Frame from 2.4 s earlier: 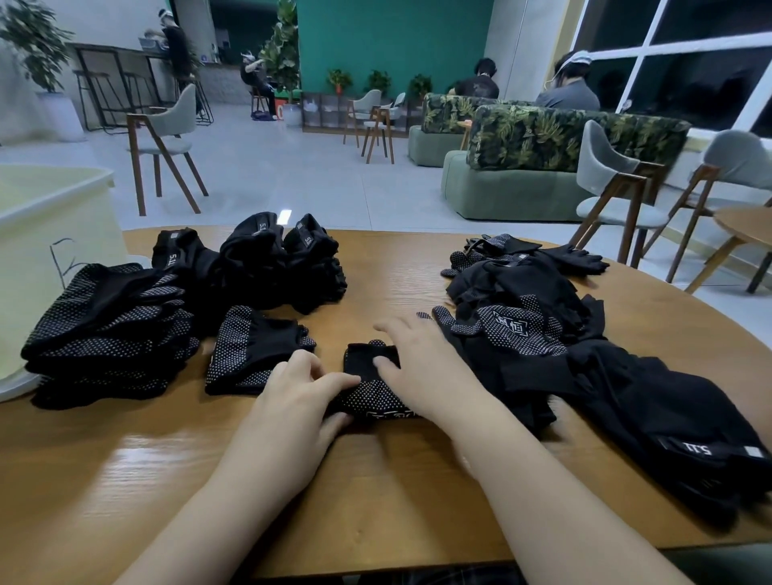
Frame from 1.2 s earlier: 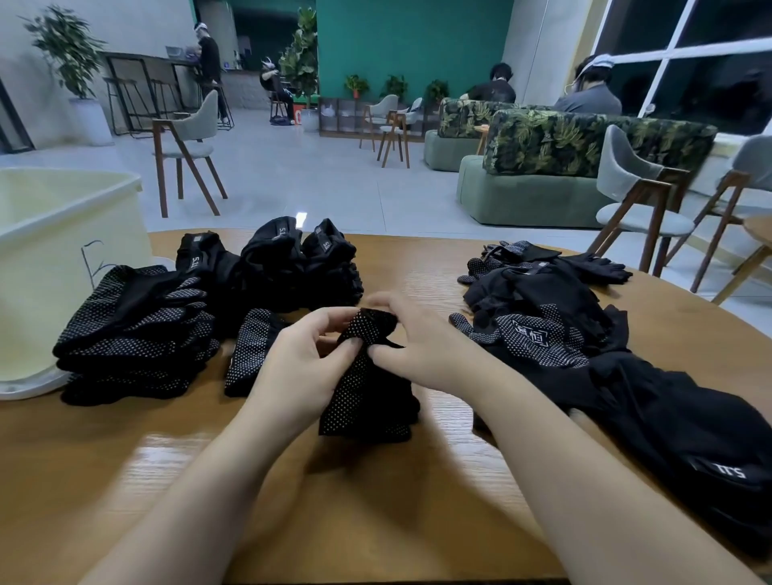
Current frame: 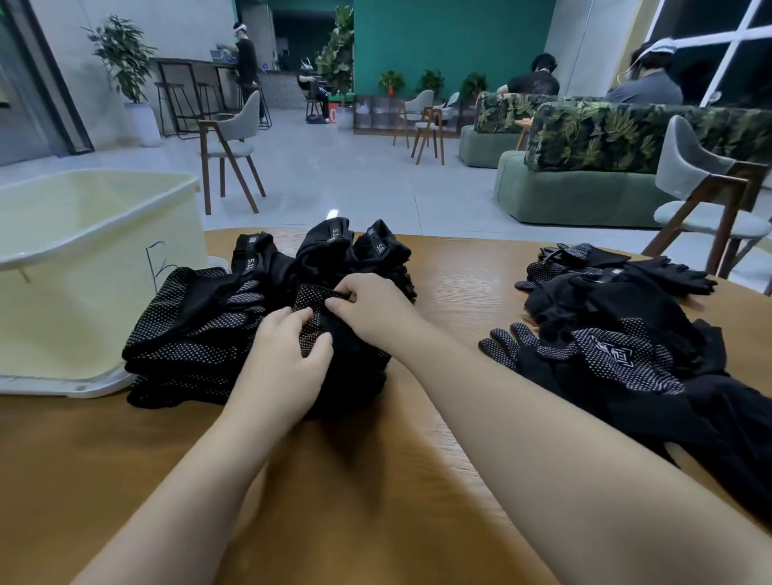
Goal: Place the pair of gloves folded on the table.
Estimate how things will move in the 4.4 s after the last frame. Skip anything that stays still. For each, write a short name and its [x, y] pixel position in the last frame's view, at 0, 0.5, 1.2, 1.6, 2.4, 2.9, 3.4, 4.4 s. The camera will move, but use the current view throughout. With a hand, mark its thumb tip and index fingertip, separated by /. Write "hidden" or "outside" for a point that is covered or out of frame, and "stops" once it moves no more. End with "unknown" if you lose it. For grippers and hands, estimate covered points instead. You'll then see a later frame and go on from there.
folded pair of black gloves with white grip dots: [338, 338] [338, 346] [325, 348] stops
black fingerless glove: [730, 422] [730, 422] [730, 422] [730, 422] [730, 422] [730, 422] outside [496, 405]
left hand: [326, 332]/[307, 302] [349, 370]/[350, 323] [319, 381]/[331, 358] [421, 430]/[434, 410] [507, 462]/[514, 405] [593, 503]/[597, 426] [642, 508]/[649, 440] [497, 414]/[484, 380]
right hand: [326, 298]/[332, 305] [358, 315]/[356, 305] [361, 349]/[360, 325] [538, 387]/[522, 367] [634, 417]/[617, 393] [655, 425]/[644, 406] outside [564, 353]/[562, 312]

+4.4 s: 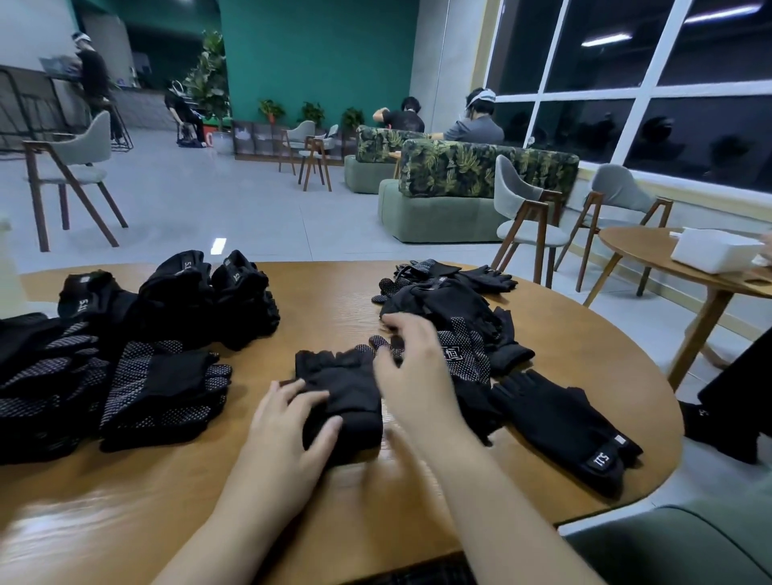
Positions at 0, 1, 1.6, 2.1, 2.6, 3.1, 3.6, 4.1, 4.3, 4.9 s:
black fingerless glove: [341, 402] [304, 420] [304, 420] [304, 420] [304, 420] [304, 420] [297, 428] [292, 430] [287, 427] [272, 428]
black fingerless glove with 5.11 strap: [449, 303] [439, 297] [386, 303] [307, 365] [306, 383] [312, 408] [306, 412] [298, 410] stops
left hand: [336, 408]/[329, 382] [296, 456]/[326, 423] [316, 436]/[316, 388] [284, 376]/[288, 361] [284, 418]/[320, 410] [289, 483]/[308, 453] [282, 463]/[297, 426] [268, 444]/[269, 420] [270, 443]/[268, 421] [268, 471]/[302, 429]
right hand: [384, 348]/[381, 316] [452, 298]/[442, 288] [389, 310]/[394, 271] [329, 367]/[337, 325] [325, 405]/[311, 383] [366, 378]/[336, 372] [331, 412]/[320, 414] [307, 382]/[321, 391] [301, 364]/[308, 370] [311, 448]/[309, 436]

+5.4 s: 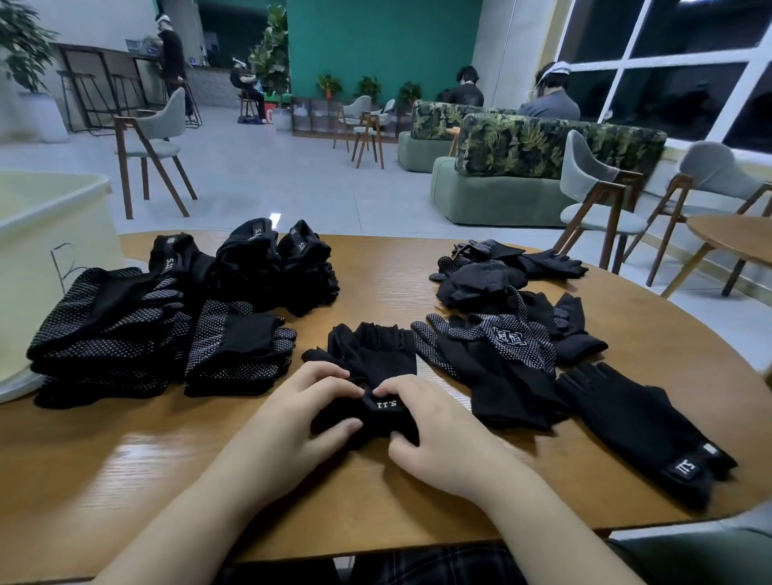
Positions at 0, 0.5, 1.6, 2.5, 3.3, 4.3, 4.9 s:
black fingerless glove: [368, 388] [360, 391] [341, 389] [358, 287] [357, 280] stops
black fingerless glove with 5.11 strap: [368, 374] [360, 376] [340, 372] [361, 272] [355, 263] stops
dark fingerless glove: [480, 285] [480, 285] [480, 285] [480, 285] [486, 284] [459, 284] [458, 281]
left hand: [363, 430]/[367, 396] [339, 417]/[346, 404] [325, 377]/[329, 372] [307, 390]/[322, 363] [318, 392]/[327, 367] [322, 398]/[333, 374] [323, 400]/[333, 376]
right hand: [386, 430]/[367, 387] [384, 425]/[368, 394] [360, 393]/[347, 382] [369, 304]/[367, 286] [452, 278]/[437, 267] [476, 242]/[471, 241] [481, 266]/[479, 264]

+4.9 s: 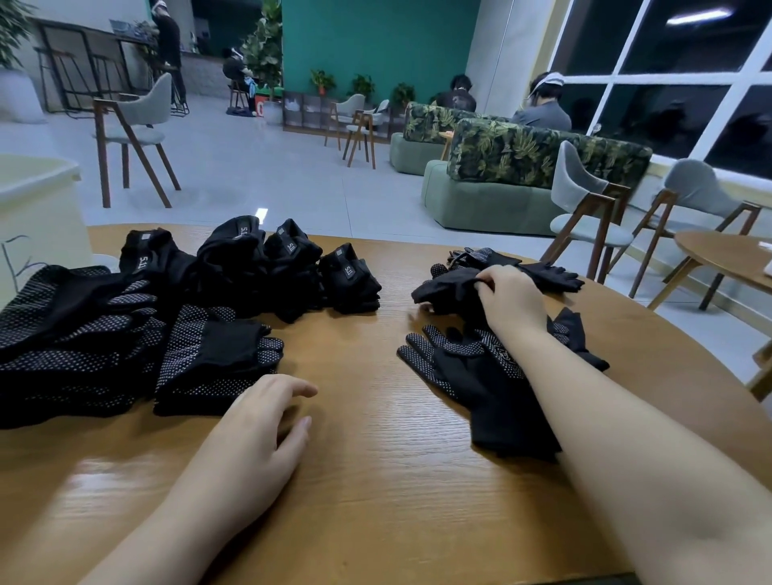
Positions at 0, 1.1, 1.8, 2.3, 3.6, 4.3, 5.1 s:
dark fingerless glove: [456, 292] [374, 351] [354, 392] [352, 430] [392, 489] stops
black fingerless glove with 5.11 strap: [571, 338] [571, 338] [571, 338] [571, 338] [571, 338] [554, 337] [582, 299]
left hand: [311, 422]/[324, 396] [335, 433]/[344, 398] [322, 438]/[334, 413] [315, 482]/[322, 478] [356, 517]/[376, 460] [358, 518]/[377, 465] [357, 520]/[375, 468]
right hand: [482, 277]/[479, 275] [391, 406]/[366, 366] [421, 402]/[411, 378] [428, 383]/[427, 359] [576, 385]/[556, 380] [574, 361]/[576, 345] [624, 292]/[627, 244]

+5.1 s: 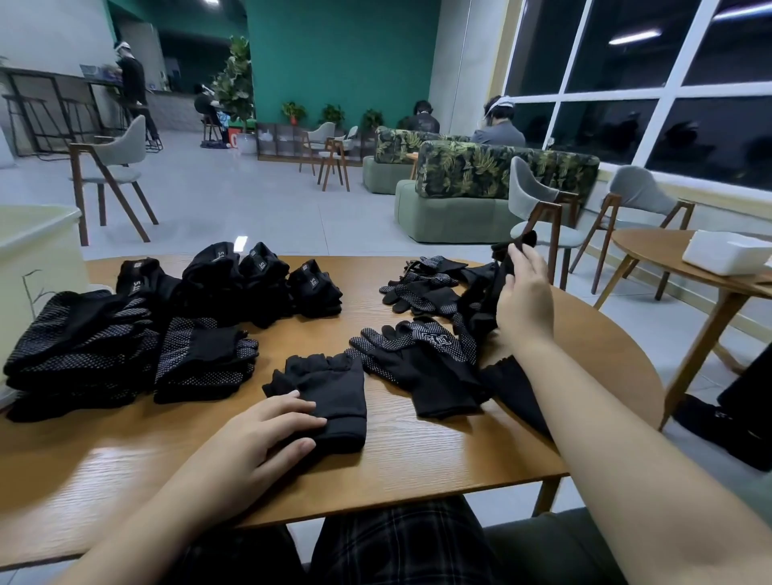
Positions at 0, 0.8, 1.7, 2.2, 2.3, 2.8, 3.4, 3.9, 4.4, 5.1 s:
dark fingerless glove: [323, 399] [323, 399] [323, 399] [309, 413] [310, 412] [310, 411] [304, 394] [309, 382] [307, 375] [308, 323]
black fingerless glove with 5.11 strap: [491, 287] [466, 282] [313, 381] [314, 393] [314, 393] [318, 393] [308, 378] [311, 369] [304, 364] [311, 306]
left hand: [310, 447]/[330, 422] [314, 451]/[331, 433] [298, 424]/[285, 400] [282, 442]/[302, 416] [280, 441]/[298, 421] [275, 447]/[316, 411] [285, 423]/[296, 373] [300, 343]/[300, 343] [292, 338]/[288, 334] [301, 311]/[286, 289]
right hand: [520, 279]/[519, 242] [476, 290]/[474, 285] [340, 411]/[339, 400] [331, 435]/[334, 418] [332, 433]/[330, 396] [385, 421]/[343, 384] [334, 393]/[327, 371] [316, 350]/[340, 353] [301, 357]/[317, 360] [316, 306]/[323, 296]

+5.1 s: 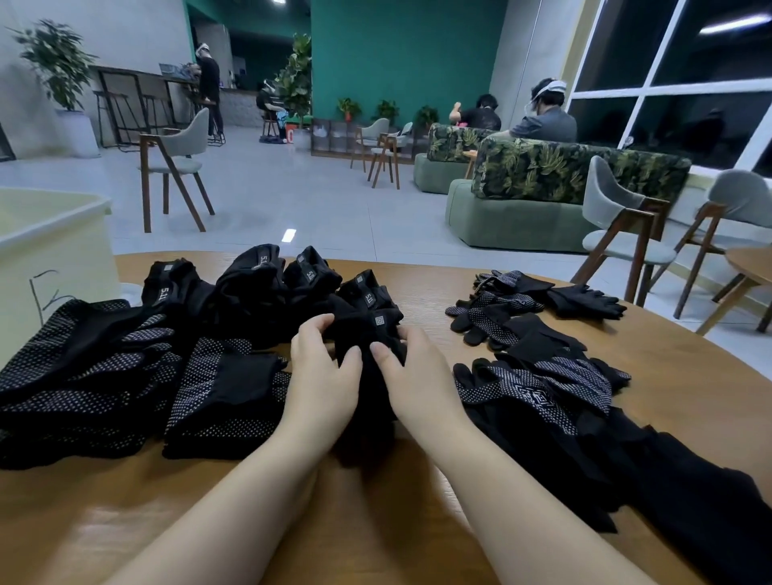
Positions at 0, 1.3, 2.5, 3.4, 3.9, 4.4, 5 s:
dark fingerless glove: [365, 368] [364, 282] [363, 294] stops
black fingerless glove with 5.11 strap: [368, 338] [364, 261] [361, 278] stops
left hand: [355, 343]/[338, 311] [363, 322]/[349, 288] [359, 331]/[348, 297] [366, 341]/[359, 301] [454, 437]/[459, 375] [499, 477]/[501, 432] [498, 480]/[504, 430]
right hand: [375, 338]/[383, 322] [378, 254]/[376, 225] [366, 280]/[388, 271] [389, 291]/[401, 264] [492, 404]/[497, 354] [575, 470]/[572, 428] [607, 454]/[613, 420]

